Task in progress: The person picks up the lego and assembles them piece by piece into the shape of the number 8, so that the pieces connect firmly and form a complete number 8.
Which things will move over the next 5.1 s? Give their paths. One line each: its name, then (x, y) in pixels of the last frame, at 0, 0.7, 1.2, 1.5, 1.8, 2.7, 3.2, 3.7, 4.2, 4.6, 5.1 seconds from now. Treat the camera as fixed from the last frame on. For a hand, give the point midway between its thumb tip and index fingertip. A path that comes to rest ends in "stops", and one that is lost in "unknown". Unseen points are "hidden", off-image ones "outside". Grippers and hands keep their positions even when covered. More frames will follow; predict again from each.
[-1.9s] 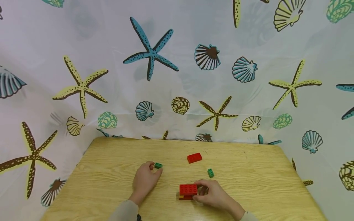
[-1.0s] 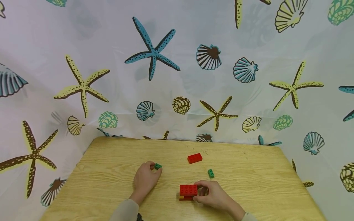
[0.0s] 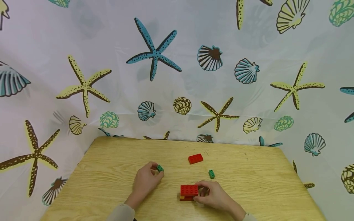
small green lego brick: (160, 169) (164, 171) (169, 171) (171, 173) (174, 175) (178, 180) (181, 183) (182, 185) stops
left hand: (154, 163) (158, 165) (162, 165) (165, 167) (167, 168) (171, 174) (173, 176) (174, 177) stops

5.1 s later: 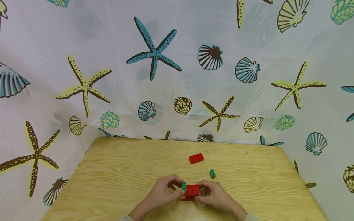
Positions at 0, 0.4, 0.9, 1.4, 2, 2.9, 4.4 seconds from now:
right hand: (183, 184) (183, 184) (183, 184) (183, 183) (184, 184) (199, 168) (199, 166)

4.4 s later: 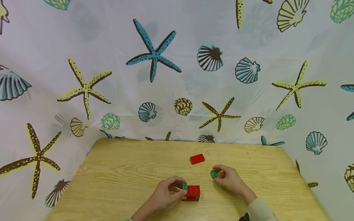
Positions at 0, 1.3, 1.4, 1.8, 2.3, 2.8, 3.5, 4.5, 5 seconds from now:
small green lego brick: (213, 174) (210, 176) (209, 176) (205, 178) (201, 182) (199, 186) stops
right hand: (200, 166) (197, 169) (196, 170) (191, 172) (188, 175) (186, 179) stops

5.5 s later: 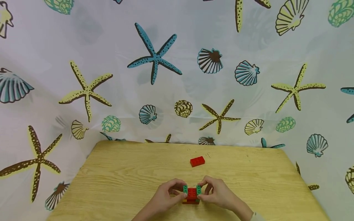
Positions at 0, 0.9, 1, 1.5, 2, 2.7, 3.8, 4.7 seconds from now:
red 2x4 lego brick: (197, 161) (197, 161) (197, 161) (197, 161) (197, 161) (198, 162) (196, 167) (196, 177)
right hand: (186, 183) (193, 164) (192, 161) (191, 154) (190, 153) (189, 157) (188, 162) (188, 171)

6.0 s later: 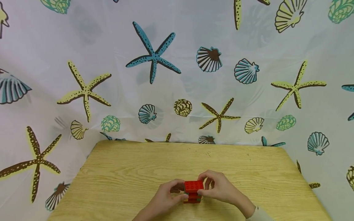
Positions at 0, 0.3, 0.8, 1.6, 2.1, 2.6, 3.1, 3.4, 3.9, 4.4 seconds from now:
red 2x4 lego brick: (194, 186) (194, 186) (194, 186) (194, 186) (193, 188) (193, 188) (194, 186) (192, 179) (191, 168) (189, 166)
red lego assembly with yellow and green bricks: (192, 198) (192, 198) (192, 198) (192, 198) (192, 198) (192, 198) (192, 198) (191, 195) (191, 185) (189, 182)
left hand: (179, 182) (179, 182) (179, 181) (179, 178) (178, 180) (178, 179) (179, 179) (178, 173) (176, 163) (175, 161)
right hand: (186, 179) (187, 179) (186, 179) (186, 180) (186, 180) (186, 180) (186, 178) (185, 171) (183, 161) (183, 160)

